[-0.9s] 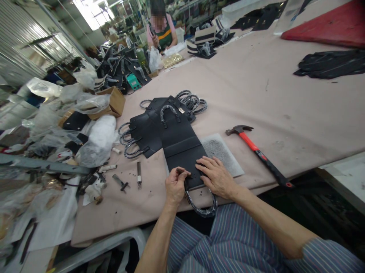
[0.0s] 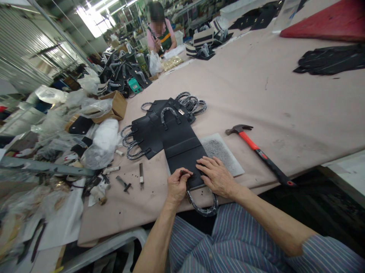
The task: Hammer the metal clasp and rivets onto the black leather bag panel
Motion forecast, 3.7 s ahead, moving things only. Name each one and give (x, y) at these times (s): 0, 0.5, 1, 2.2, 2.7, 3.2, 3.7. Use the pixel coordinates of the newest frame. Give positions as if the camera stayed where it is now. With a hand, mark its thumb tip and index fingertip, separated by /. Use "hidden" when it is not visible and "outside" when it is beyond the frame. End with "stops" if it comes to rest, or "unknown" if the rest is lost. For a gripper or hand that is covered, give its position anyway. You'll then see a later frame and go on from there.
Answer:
claw hammer with red and black handle: (255, 148) (255, 148) (255, 148) (266, 159) (225, 172) (229, 175) (247, 154)
left hand: (187, 174)/(190, 173) (188, 174)/(191, 174) (191, 175)/(194, 176) (194, 178)/(197, 178) (193, 177)/(196, 177) (192, 177)/(195, 177) (195, 179)/(198, 178)
right hand: (203, 176)/(195, 167) (204, 176)/(196, 168) (230, 157)/(227, 151) (240, 188)/(248, 192) (234, 185)/(244, 189) (233, 180)/(242, 186) unknown

